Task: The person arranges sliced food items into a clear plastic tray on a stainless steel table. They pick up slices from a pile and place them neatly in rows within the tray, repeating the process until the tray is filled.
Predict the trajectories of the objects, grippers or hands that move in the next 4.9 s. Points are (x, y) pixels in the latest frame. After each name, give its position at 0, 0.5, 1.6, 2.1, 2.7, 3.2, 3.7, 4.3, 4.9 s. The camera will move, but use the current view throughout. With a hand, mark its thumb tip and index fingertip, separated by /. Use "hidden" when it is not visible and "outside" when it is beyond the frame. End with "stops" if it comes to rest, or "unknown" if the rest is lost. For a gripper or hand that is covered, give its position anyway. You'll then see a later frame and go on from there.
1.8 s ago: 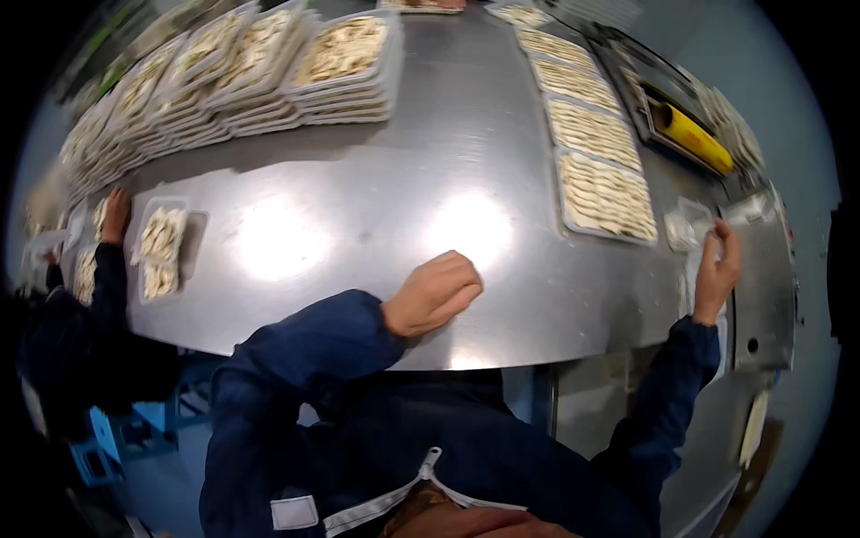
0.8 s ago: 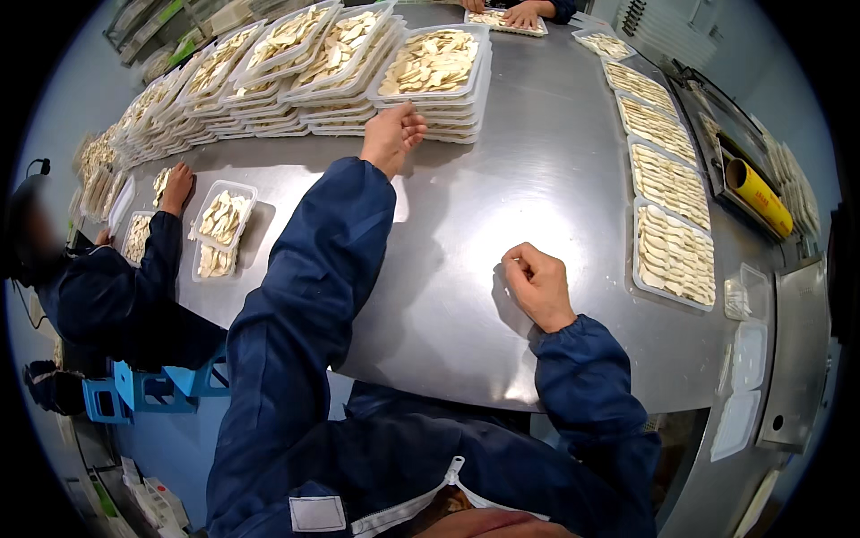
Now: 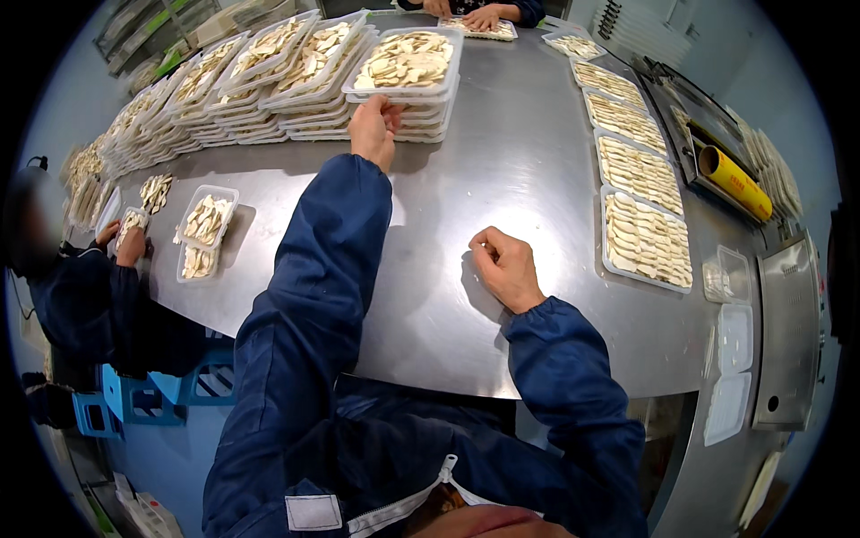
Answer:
clear plastic tray: (406, 63) (471, 203) (420, 174) (394, 222) (407, 250) (401, 246) stops
clear plastic tray: (406, 75) (470, 218) (448, 254) (532, 167) (540, 139) (631, 156) (760, 391) (733, 407) (734, 416)
small pile of pale slices: hidden hidden (454, 257) (532, 176) (508, 202) stops
large pile of pale slices: (406, 62) (468, 201) (417, 177) (393, 221) (406, 250) (401, 244) stops
left hand: (382, 96)/(385, 97) (375, 192)/(385, 201) (332, 180)/(333, 188) (319, 193)/(316, 199) (342, 221)/(339, 216) (331, 206)/(332, 190) (328, 205)/(330, 189) (330, 206)/(333, 191) (336, 218)/(339, 192)
right hand: (479, 246)/(477, 247) (554, 208)/(561, 189) (531, 221)/(530, 222) (597, 205)/(604, 204) (586, 213)/(592, 214) (675, 250)/(678, 250) (740, 417)/(739, 414) (714, 410)/(729, 402) (715, 416)/(728, 404)

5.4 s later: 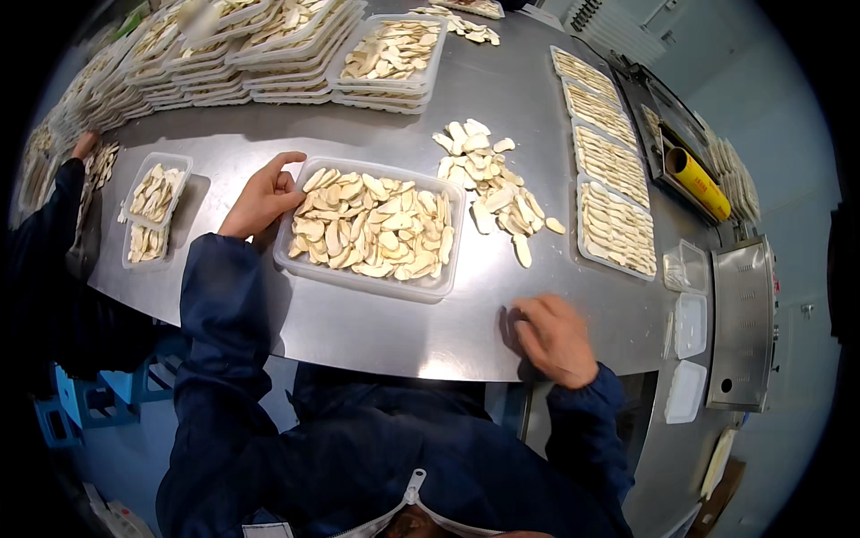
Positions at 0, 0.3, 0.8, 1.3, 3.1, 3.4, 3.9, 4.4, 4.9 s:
clear plastic tray: (371, 226) (371, 226) (371, 226) (365, 220) (380, 144) (382, 149) (493, 201) (463, 346) (425, 339)
small pile of pale slices: (493, 184) (493, 184) (499, 180) (496, 169) (505, 164) stops
left hand: (301, 197)/(307, 163) (296, 190)/(295, 158) (292, 191)/(292, 159) (293, 190)/(296, 158) (252, 154)/(281, 145) (258, 156)/(291, 150) (289, 205)/(285, 189) (292, 189)/(296, 177) (465, 287)/(464, 278)
right hand: (525, 326)/(519, 306) (494, 270)/(486, 251) (530, 253)/(527, 251) (533, 218)/(524, 207) (466, 192)/(473, 185) (481, 179)/(486, 178) (593, 254)/(589, 247) (551, 331)/(553, 340) (502, 302)/(509, 313)

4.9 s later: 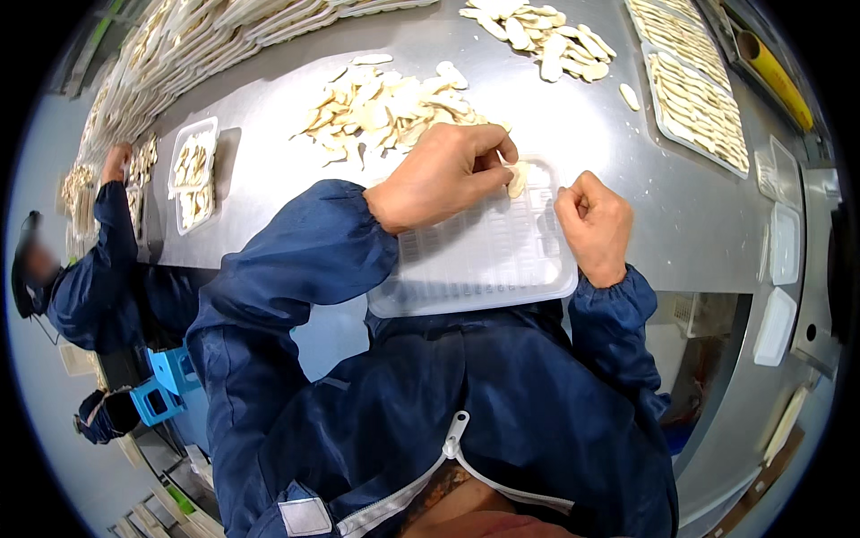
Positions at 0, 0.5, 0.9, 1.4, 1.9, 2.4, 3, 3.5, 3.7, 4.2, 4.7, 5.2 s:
pale food slice: (516, 179) (525, 193) (536, 188) (542, 182) (533, 183) stops
left hand: (506, 173)/(505, 163) (504, 190)/(516, 174) (505, 190)/(519, 180) (519, 184)/(513, 173) (429, 100)/(430, 93) (503, 228)/(525, 209) (492, 181)/(502, 172) (447, 108)/(448, 103) (447, 104)/(444, 102) (522, 224)/(517, 215) (470, 108)/(471, 98) (430, 89)/(418, 81)

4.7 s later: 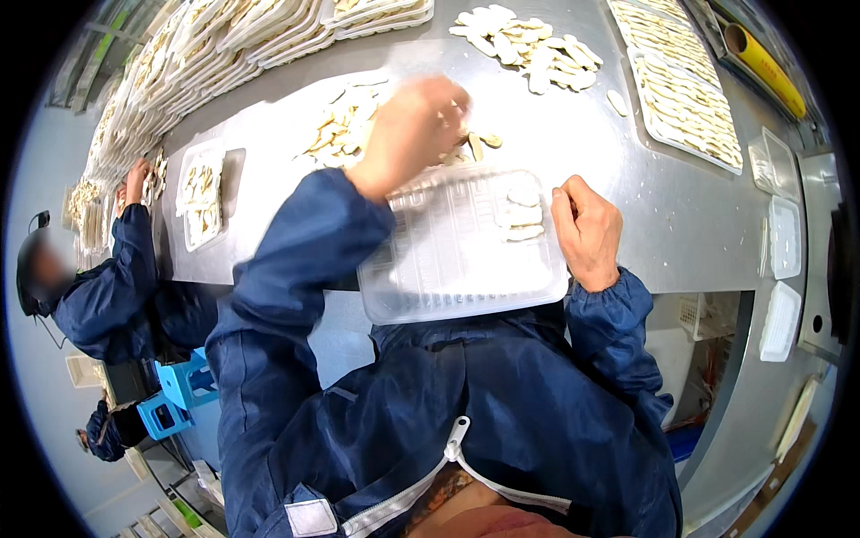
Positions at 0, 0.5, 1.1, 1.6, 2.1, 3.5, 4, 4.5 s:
pale food slice: hidden hidden hidden hidden (439, 95) (529, 274) stops
left hand: (463, 126)/(464, 116) (425, 109)/(415, 101) (523, 249)/(528, 239) (449, 108)/(461, 96) (429, 91)/(430, 84) (452, 128)/(461, 120) (493, 179)/(491, 172) (475, 141)/(480, 130)

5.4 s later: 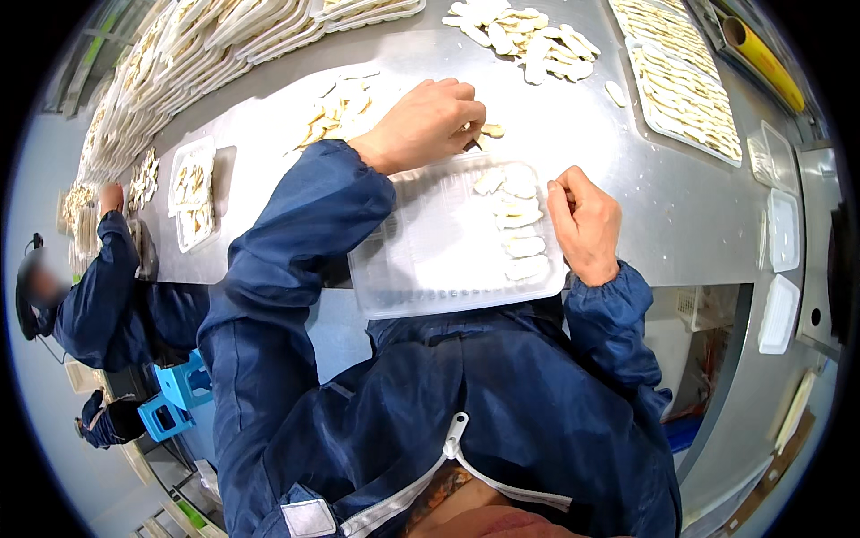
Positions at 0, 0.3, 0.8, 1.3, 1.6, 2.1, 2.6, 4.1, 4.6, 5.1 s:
pale food slice: (474, 140) (477, 140) (462, 120) (491, 220) (476, 196) stops
pale food slice: (490, 130) (490, 130) (490, 130) (490, 130) (490, 130) (490, 130) (477, 126) (473, 208) stops
pale food slice: hidden hidden hidden hidden hidden hidden hidden (440, 102) (448, 171) (474, 227)
left hand: (469, 133)/(469, 128) (471, 133)/(472, 129) (473, 122)/(473, 119) (470, 220)/(474, 211) (455, 201)/(457, 190) (470, 201)/(462, 193) (462, 122)/(457, 114) (427, 97)/(438, 91) (455, 176)/(457, 159) (440, 171)/(437, 145)

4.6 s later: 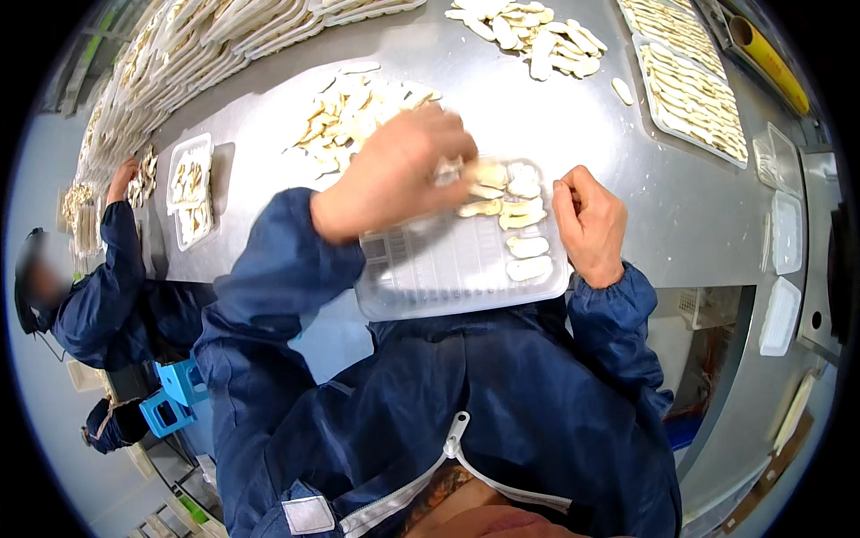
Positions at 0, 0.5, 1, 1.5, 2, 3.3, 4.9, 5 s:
pale food slice: (454, 169) (476, 228) stops
pale food slice: (359, 67) (359, 67) (363, 66) (453, 229) (487, 240) stops
left hand: (460, 174)/(463, 156) (445, 168)/(441, 141) (352, 67)/(348, 63) (460, 227)/(459, 219) (444, 190)/(444, 181) (491, 263)/(495, 253) (466, 241)/(468, 224) (458, 224)/(460, 207)

